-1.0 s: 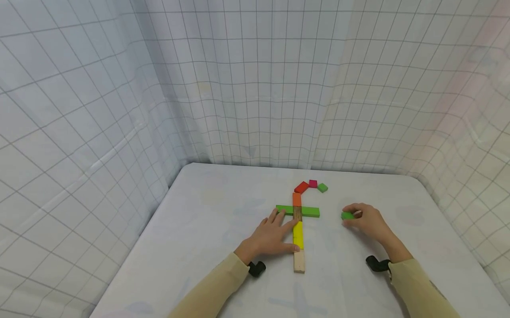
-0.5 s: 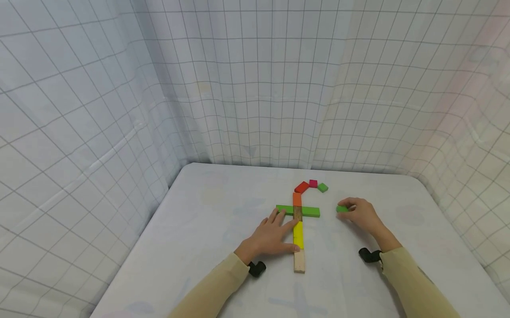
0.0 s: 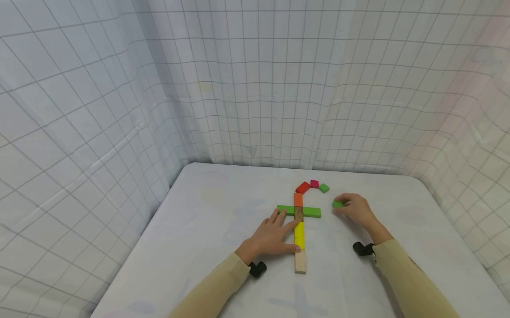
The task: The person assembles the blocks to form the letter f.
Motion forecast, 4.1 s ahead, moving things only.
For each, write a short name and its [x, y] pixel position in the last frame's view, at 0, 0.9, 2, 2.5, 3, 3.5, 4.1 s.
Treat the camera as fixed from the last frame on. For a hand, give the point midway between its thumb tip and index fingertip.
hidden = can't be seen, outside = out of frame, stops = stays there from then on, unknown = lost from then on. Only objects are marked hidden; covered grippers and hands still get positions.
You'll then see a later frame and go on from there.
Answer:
small green block: [338, 205] [332, 197] [329, 194] stops
right hand: [325, 205] [321, 198] [319, 195] stops

